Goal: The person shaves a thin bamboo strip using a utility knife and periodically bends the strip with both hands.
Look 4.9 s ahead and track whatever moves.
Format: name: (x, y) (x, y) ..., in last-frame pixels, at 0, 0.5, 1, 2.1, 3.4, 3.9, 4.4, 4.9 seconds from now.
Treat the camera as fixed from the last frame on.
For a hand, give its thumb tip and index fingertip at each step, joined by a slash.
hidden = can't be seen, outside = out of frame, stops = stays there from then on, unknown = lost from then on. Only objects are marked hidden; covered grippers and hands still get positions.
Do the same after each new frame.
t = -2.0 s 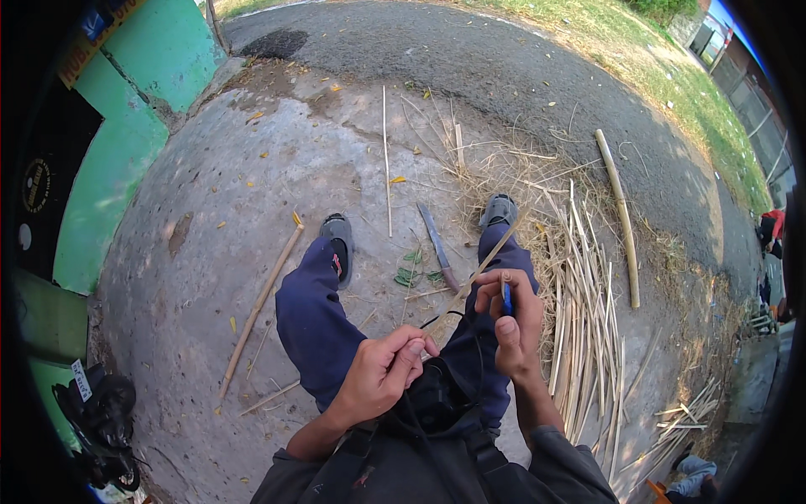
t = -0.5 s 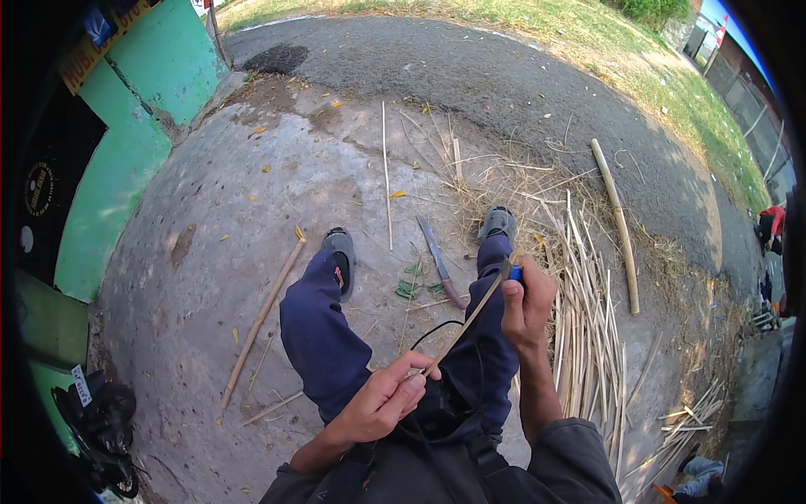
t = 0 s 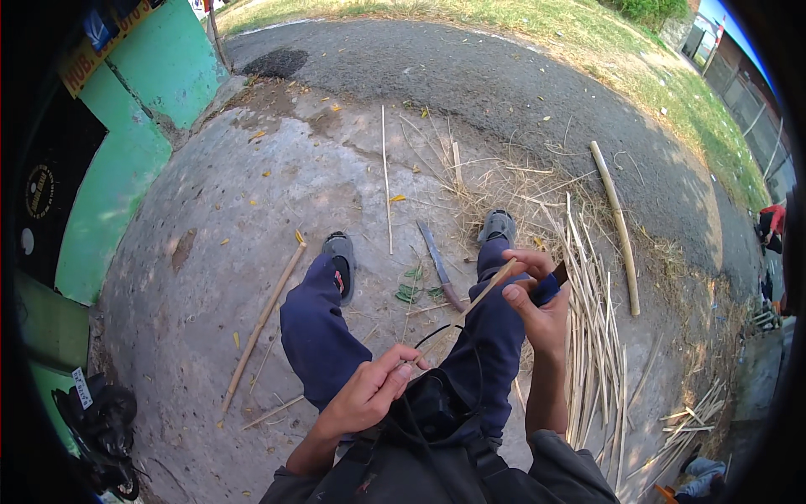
thin bamboo strip: (422, 359) (411, 355) (401, 360) (436, 269) (419, 68) (411, 57) (421, 42) (408, 255)
blue utility knife: (549, 285) (558, 291) (563, 292) (643, 282) (609, 276) (607, 277) (607, 278) (625, 273)
left hand: (407, 368)/(422, 364) (408, 363)/(411, 366) (416, 379)/(411, 356) (240, 332)/(234, 339) (257, 276)/(260, 268) (256, 272)/(255, 263) (254, 271)/(254, 263) (184, 327)/(183, 318)
right hand: (499, 288)/(507, 260) (521, 290)/(532, 285) (525, 289)/(538, 284) (650, 254)/(646, 258) (594, 249)/(594, 265) (593, 249)/(590, 267) (592, 246)/(589, 266) (592, 264)/(595, 268)

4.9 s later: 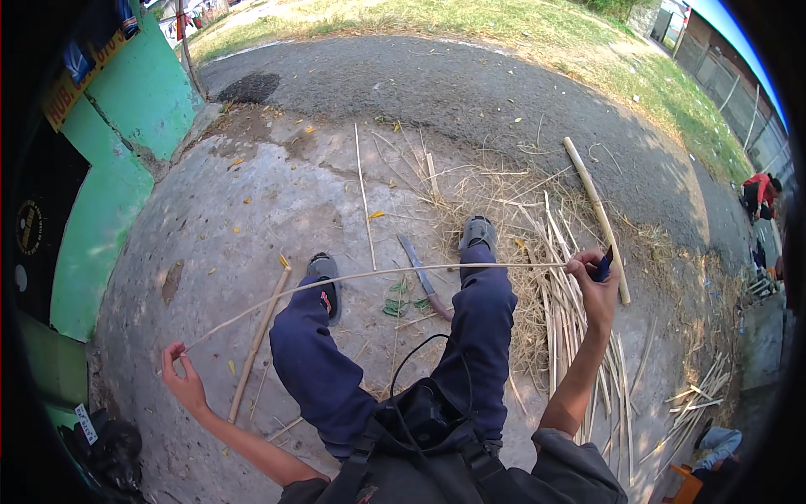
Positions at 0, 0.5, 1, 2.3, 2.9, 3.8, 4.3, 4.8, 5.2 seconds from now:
thin bamboo strip: (384, 271) (373, 331) (395, 351) (403, 374) (403, 379) stops
blue utility knife: (603, 266) (532, 276) (478, 310) (454, 338) (452, 352) (447, 356) (448, 352) (505, 288) (447, 352)
left hand: (179, 356)/(178, 347) (392, 362)/(366, 315) (395, 354)/(404, 346) (413, 373)/(422, 355) (416, 374)/(425, 379) (414, 377)/(421, 369) (413, 379)/(418, 367) (403, 369)/(411, 360) (410, 375)/(413, 354)
right hand: (569, 261)/(573, 265) (486, 285)/(492, 284) (460, 334)/(464, 306) (440, 350)/(450, 330) (436, 368)/(449, 343) (432, 370)/(446, 350) (431, 364)/(448, 347) (496, 288)/(500, 293) (430, 367)/(447, 348)

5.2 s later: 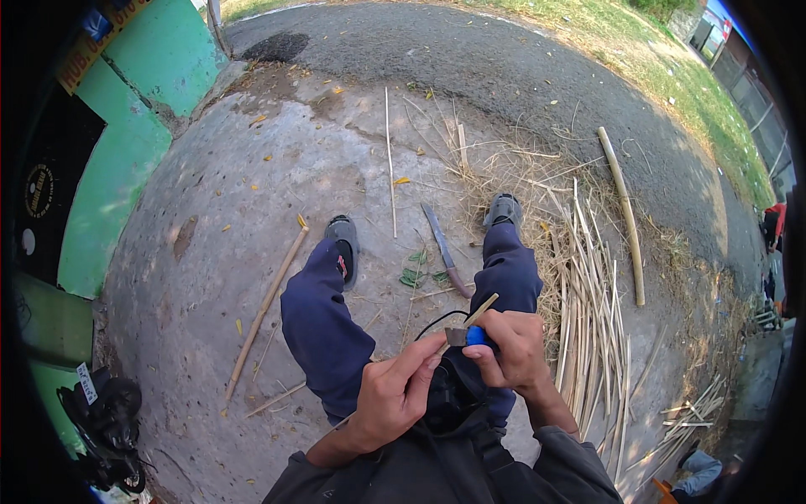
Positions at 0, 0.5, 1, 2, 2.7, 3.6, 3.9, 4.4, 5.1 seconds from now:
thin bamboo strip: (422, 363) (421, 356) (418, 351) (434, 341) (424, 352) (395, 362) (404, 362) (407, 367) (402, 358)
blue utility knife: (475, 336) (474, 322) (536, 270) (467, 331) (517, 283) (545, 289) (486, 324) (474, 331) (466, 313)
left hand: (434, 358)/(440, 335) (431, 352)/(439, 333) (426, 346)/(433, 334) (429, 341)/(435, 333) (427, 350)/(434, 353) (437, 336)/(446, 330) (440, 334)/(447, 321) (446, 338)/(438, 349) (436, 325)/(437, 340)
right hand: (455, 350)/(475, 332) (455, 336)/(480, 322) (533, 274)/(511, 275) (448, 343)/(467, 326) (496, 288)/(514, 289) (503, 281)/(514, 264) (465, 337)/(478, 317) (452, 348)/(477, 331) (444, 327)/(473, 316)

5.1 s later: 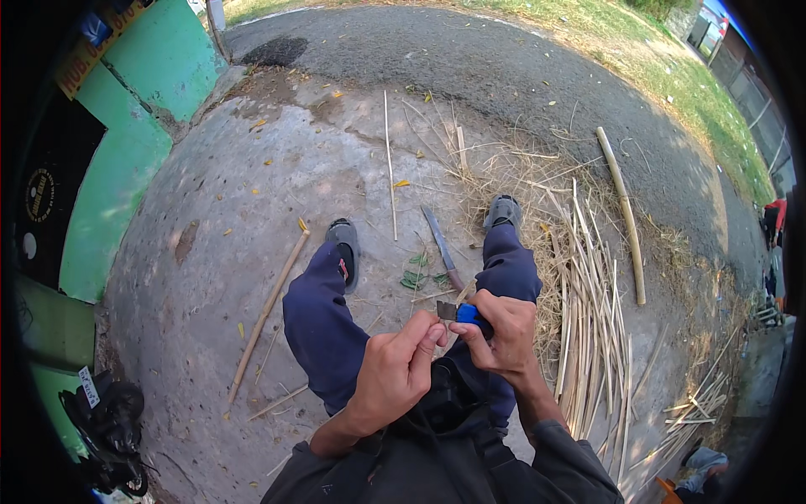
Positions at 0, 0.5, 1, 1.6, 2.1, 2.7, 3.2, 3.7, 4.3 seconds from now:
thin bamboo strip: (403, 359) (395, 375) (402, 368) (397, 374) (403, 377) (400, 369) (379, 373) (392, 386) (395, 382)
blue utility knife: (466, 314) (486, 330) (465, 326) (476, 332) (470, 339) (462, 322) (560, 248) (470, 334) (477, 321)
left hand: (436, 326)/(437, 341) (431, 336)/(434, 349) (434, 338)/(437, 353) (433, 342)/(434, 354) (437, 350)/(439, 353) (431, 333)/(432, 348) (414, 343)/(418, 355) (438, 345)/(438, 348) (435, 349)/(434, 351)
right hand: (444, 328)/(473, 317) (467, 346)/(485, 332) (445, 338)/(475, 331) (456, 344)/(483, 335) (450, 352)/(474, 340) (441, 334)/(475, 329) (562, 249)/(553, 273) (449, 347)/(479, 342) (457, 327)/(487, 324)

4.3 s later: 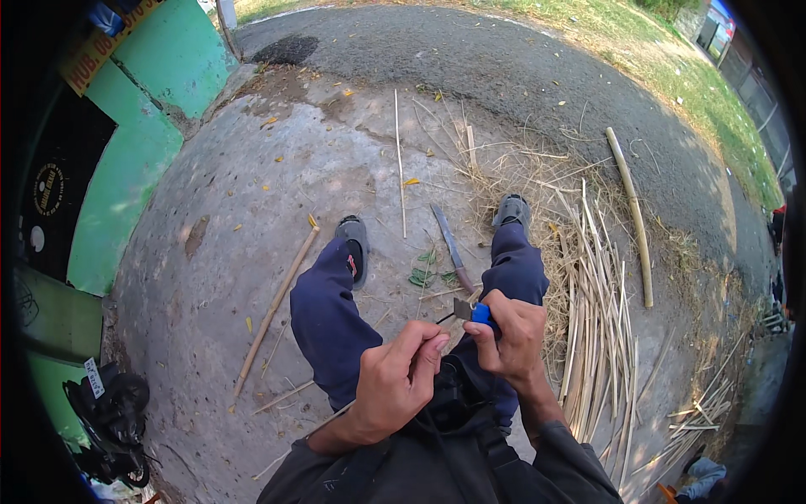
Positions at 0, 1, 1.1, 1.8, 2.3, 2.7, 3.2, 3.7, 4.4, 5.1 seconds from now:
thin bamboo strip: (397, 373) (399, 372) (398, 371) (398, 375) (395, 368) (376, 381) (337, 337) (389, 241) (396, 89) outside
blue utility knife: (480, 314) (470, 331) (467, 330) (473, 339) (460, 324) (595, 217) (514, 288) (672, 239) (683, 211) (573, 132)
left hand: (437, 341)/(436, 342) (437, 343)/(430, 344) (434, 342)/(427, 343) (436, 345)/(430, 343) (429, 340)/(422, 341) (410, 349)/(408, 353) (440, 309)/(432, 305) (299, 269)/(285, 248) (194, 207)/(190, 232) (265, 137)/(277, 162)
right hand: (459, 320)/(489, 318) (446, 346)/(478, 335) (444, 343)/(477, 333) (449, 352)/(475, 338) (435, 338)/(471, 329) (588, 223)/(578, 248) (473, 305)/(479, 283) (648, 227)/(646, 227) (678, 184)/(671, 179) (556, 116)/(561, 123)

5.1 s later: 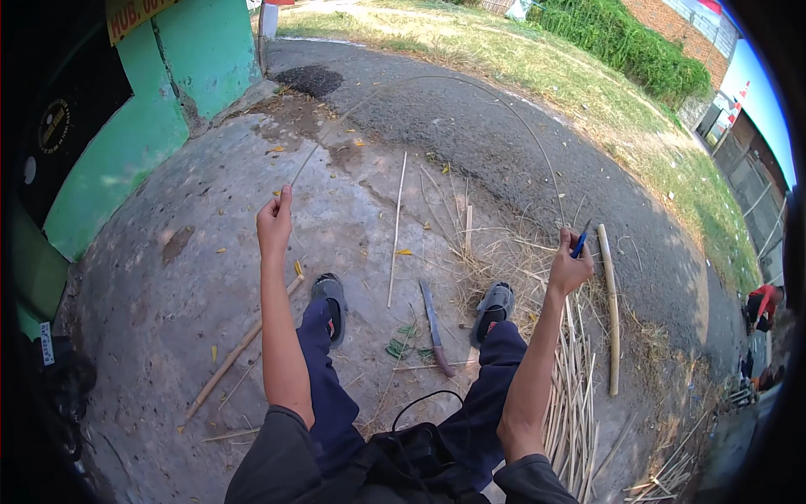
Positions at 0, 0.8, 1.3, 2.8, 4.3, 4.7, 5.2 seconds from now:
thin bamboo strip: (451, 77) (463, 60) (456, 50) (451, 45) (455, 50) (441, 51) (445, 76)
blue utility knife: (578, 246) (568, 255) (568, 254) (555, 260) (555, 256) (552, 256) (585, 264)
left hand: (285, 186)/(290, 215) (309, 195)/(313, 216) (312, 196)/(319, 216) (266, 201)/(310, 210) (274, 198)/(310, 213) (284, 196)/(313, 215) (301, 201)/(306, 222)
right hand: (566, 229)/(569, 235) (554, 235)/(552, 238) (555, 235)/(551, 236) (571, 236)/(548, 224) (564, 234)/(549, 224) (558, 233)/(547, 223) (590, 241)/(585, 239)

